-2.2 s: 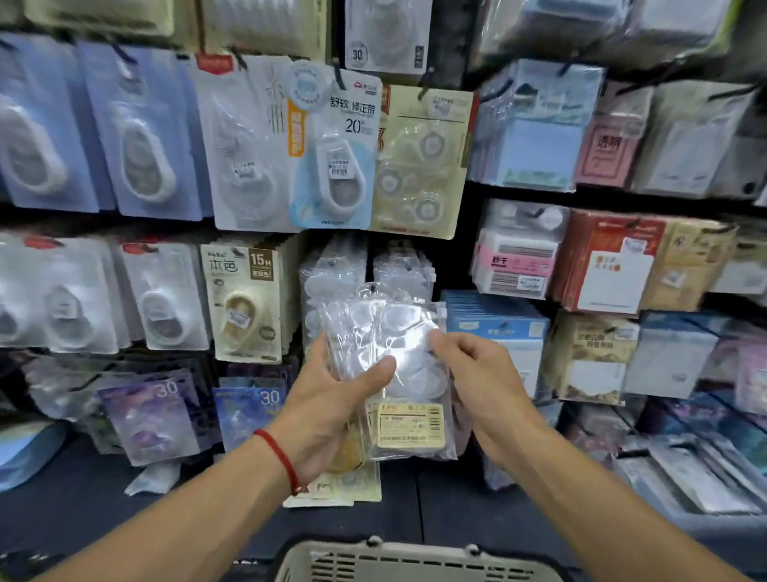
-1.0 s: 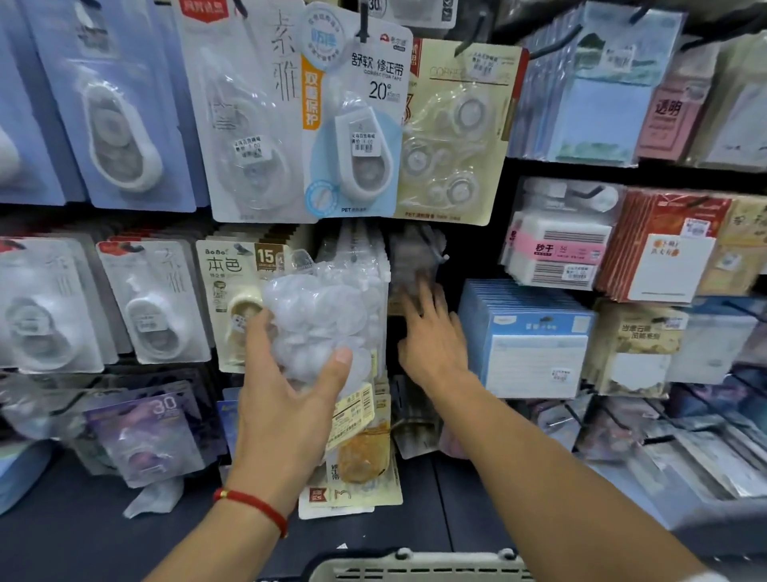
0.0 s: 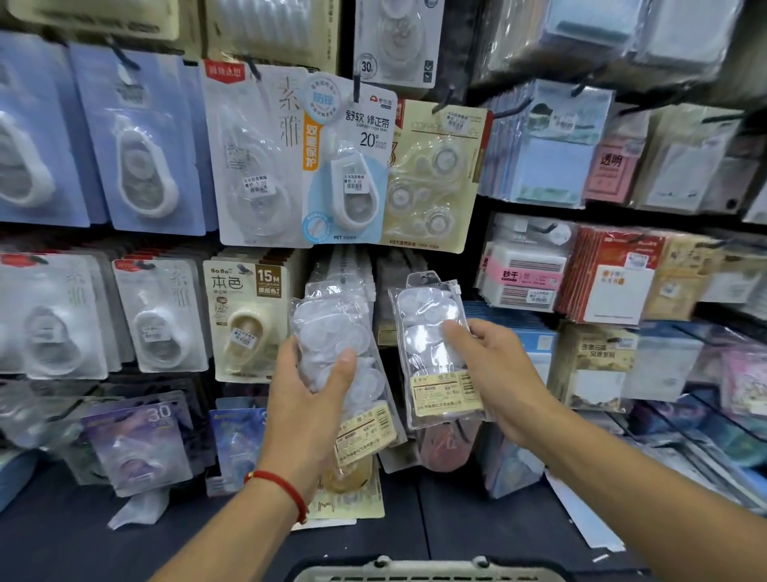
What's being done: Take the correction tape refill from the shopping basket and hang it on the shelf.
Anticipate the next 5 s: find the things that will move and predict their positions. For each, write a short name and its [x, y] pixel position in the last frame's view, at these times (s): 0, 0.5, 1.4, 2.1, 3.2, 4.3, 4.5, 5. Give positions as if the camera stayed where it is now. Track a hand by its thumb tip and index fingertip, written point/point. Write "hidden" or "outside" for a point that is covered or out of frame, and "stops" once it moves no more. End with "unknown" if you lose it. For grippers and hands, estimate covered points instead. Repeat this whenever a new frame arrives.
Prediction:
clear correction tape refill pack: [435, 350] [405, 294] hidden hidden hidden hidden hidden hidden
clear correction tape refill pack: [345, 378] [357, 381] [425, 353] hidden hidden hidden hidden hidden
clear correction tape refill pack: hidden hidden [334, 361] [425, 346] [401, 289] [411, 341] stops
left hand: [354, 348]/[325, 323] [371, 355]/[341, 348] [341, 358]/[337, 337] [398, 398]/[380, 332] [348, 408]/[364, 338] outside outside outside
right hand: [443, 316]/[439, 342] [384, 382]/[391, 371] [433, 352]/[435, 338] [441, 350]/[433, 364] [395, 352]/[387, 300] outside outside outside

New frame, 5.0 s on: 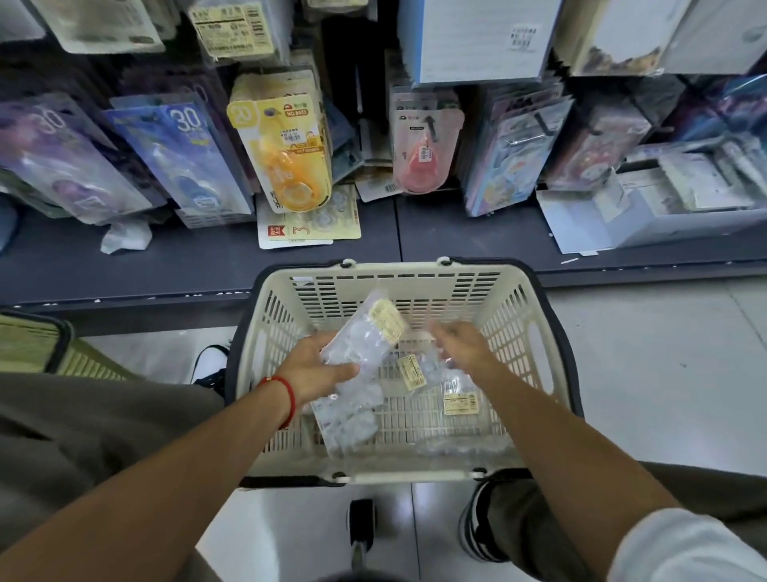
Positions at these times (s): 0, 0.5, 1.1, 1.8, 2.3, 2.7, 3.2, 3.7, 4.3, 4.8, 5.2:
clear correction tape refill pack: hidden hidden hidden [431, 381] [415, 344] [362, 218] [274, 15] outside outside hidden hidden
clear correction tape refill pack: [429, 368] [427, 370] [362, 353] [339, 375] [345, 331] [313, 276] [250, 166] outside outside outside outside
left hand: [359, 370]/[354, 343] [334, 334]/[332, 338] [305, 296]/[334, 325] [340, 384]/[319, 345] [347, 334]/[331, 286] [350, 166]/[331, 154] outside outside outside outside outside
right hand: [424, 327]/[432, 336] [440, 403]/[455, 347] [365, 338]/[356, 327] [462, 389]/[435, 349] [427, 323]/[409, 314] [365, 183]/[372, 81] outside/[318, 32] outside outside outside outside

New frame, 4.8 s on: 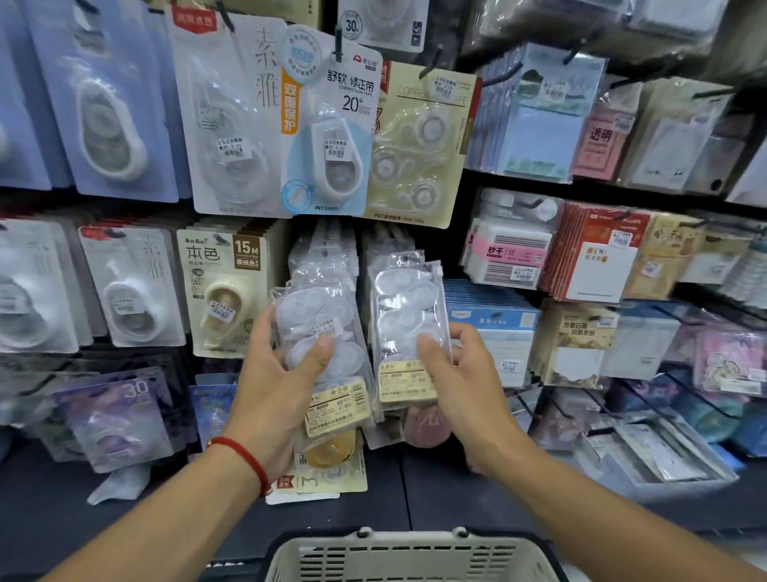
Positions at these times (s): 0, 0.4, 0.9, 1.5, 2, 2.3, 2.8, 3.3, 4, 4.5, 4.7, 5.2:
clear correction tape refill pack: [409, 332] [411, 325] [399, 281] hidden hidden hidden hidden hidden hidden hidden hidden hidden
clear correction tape refill pack: [324, 358] [307, 351] [356, 368] [408, 328] [396, 274] hidden hidden hidden hidden hidden hidden hidden
clear correction tape refill pack: hidden hidden hidden [320, 364] [357, 365] [404, 331] [398, 318] [384, 274] [387, 315] stops
left hand: [333, 337]/[301, 298] [315, 327]/[265, 285] [369, 351]/[332, 307] [326, 346]/[305, 298] [356, 355]/[336, 309] [380, 379]/[366, 311] [366, 380]/[357, 319] [311, 379]/[335, 300] [299, 494]/[333, 444] outside outside outside
right hand: [419, 332]/[425, 333] [429, 319]/[430, 324] [372, 368]/[377, 383] [425, 320]/[419, 326] [379, 362]/[380, 361] [432, 321]/[426, 334] [423, 335]/[432, 310] [378, 345]/[373, 286] [399, 489]/[388, 479] outside outside outside

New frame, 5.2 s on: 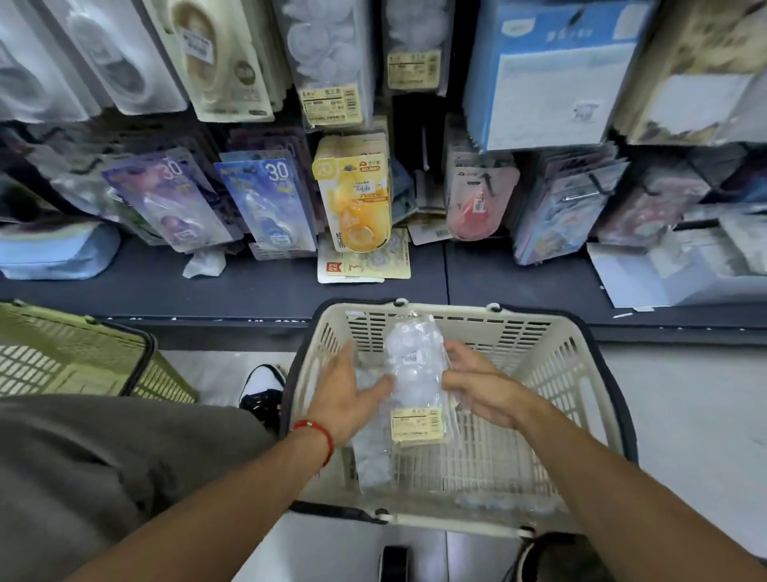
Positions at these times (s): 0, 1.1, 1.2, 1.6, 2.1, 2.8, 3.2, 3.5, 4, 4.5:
clear correction tape refill pack: [417, 382] [429, 36] [426, 30] outside hidden hidden hidden hidden hidden hidden
clear correction tape refill pack: hidden [300, 71] [286, 60] [307, 64] [426, 29] outside hidden hidden hidden hidden
clear correction tape refill pack: hidden hidden hidden hidden [303, 30] [371, 46] [420, 30] outside [415, 3] [415, 49]
left hand: [390, 374]/[357, 341] [282, 19]/[283, 43] [268, 15]/[268, 36] [289, 1]/[281, 26] [307, 36]/[293, 33] [363, 87]/[367, 46] [382, 119]/[370, 30] [355, 111]/[347, 18] [344, 158]/[354, 68] [323, 375]/[309, 314]
right hand: [434, 386]/[427, 354] outside outside [393, 10]/[399, 12] outside/[444, 41] [398, 37]/[400, 57] outside/[436, 36] [427, 77]/[425, 6] [415, 124]/[404, 56] [388, 384]/[390, 375]

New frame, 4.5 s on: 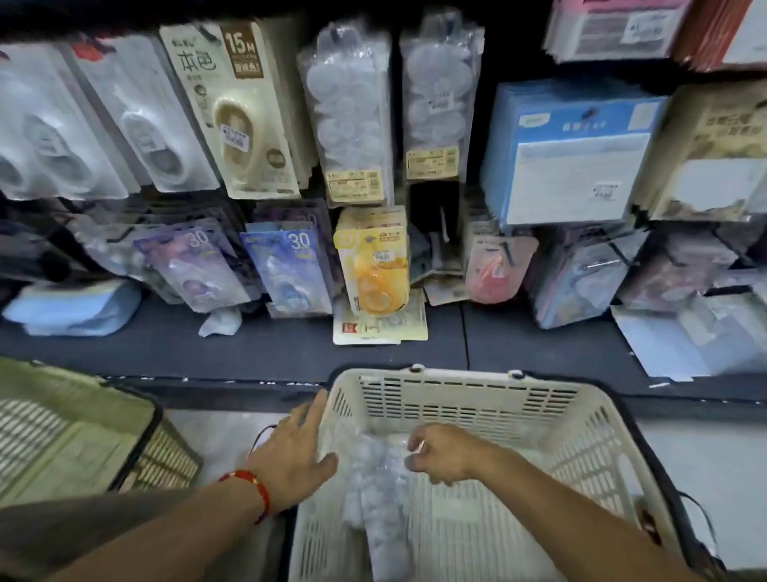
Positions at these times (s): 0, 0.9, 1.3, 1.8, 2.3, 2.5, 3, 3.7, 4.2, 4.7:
clear correction tape refill pack: hidden hidden [383, 523] [386, 491] [400, 493] [470, 462] [480, 254] [438, 105] hidden hidden
clear correction tape refill pack: hidden [390, 482] [388, 425] [330, 419] [332, 430] [358, 430] [347, 332] [326, 135] [442, 139] [449, 123]
clear correction tape refill pack: hidden [424, 508] [415, 459] hidden hidden hidden hidden hidden [366, 158] [329, 145]
left hand: [336, 450]/[323, 380] [348, 466]/[319, 401] [395, 425]/[386, 407] [333, 434]/[321, 385] [331, 438]/[326, 389] [344, 420]/[353, 376] [414, 211]/[395, 168] [299, 87]/[258, 35] [370, 124]/[342, 96] [315, 131]/[287, 76]
right hand: [405, 460]/[407, 447] [412, 498]/[402, 477] [410, 405]/[388, 415] [400, 489]/[424, 475] [407, 485]/[412, 462] [479, 450]/[473, 432] [502, 242]/[499, 232] [486, 98]/[503, 74] [460, 115]/[459, 111] [470, 86]/[460, 84]

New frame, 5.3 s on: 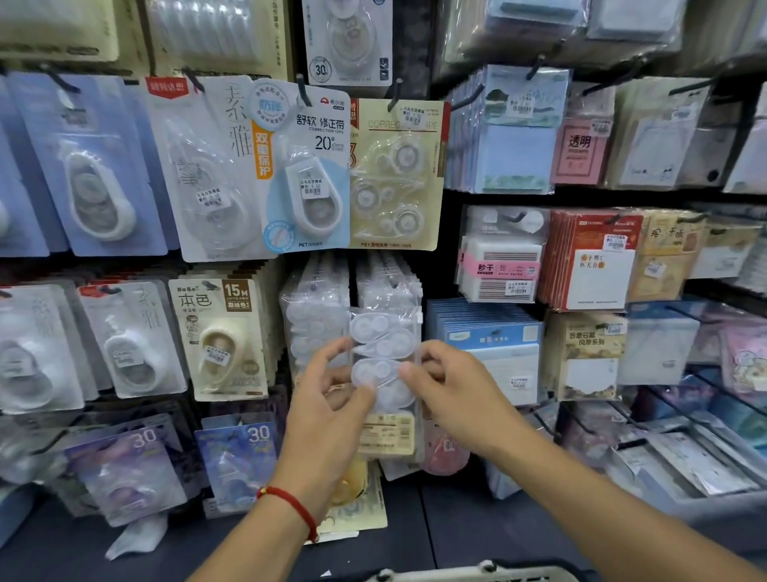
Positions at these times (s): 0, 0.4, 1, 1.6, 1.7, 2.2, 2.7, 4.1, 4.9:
clear correction tape refill pack: [386, 382] [398, 356] [387, 325] [388, 349] [388, 349] [388, 349] [388, 349] hidden hidden
clear correction tape refill pack: outside outside outside outside outside outside [461, 564] [384, 315] [388, 315]
left hand: [371, 386]/[359, 339] [377, 387]/[363, 333] [338, 419]/[336, 344] outside outside outside [436, 515]/[431, 487] [391, 362]/[359, 304] [386, 352]/[354, 293]
right hand: [399, 362]/[402, 374] [418, 328]/[412, 346] [402, 403]/[381, 343] outside outside outside [443, 445]/[445, 441] [384, 337]/[413, 298] [398, 326]/[424, 277]

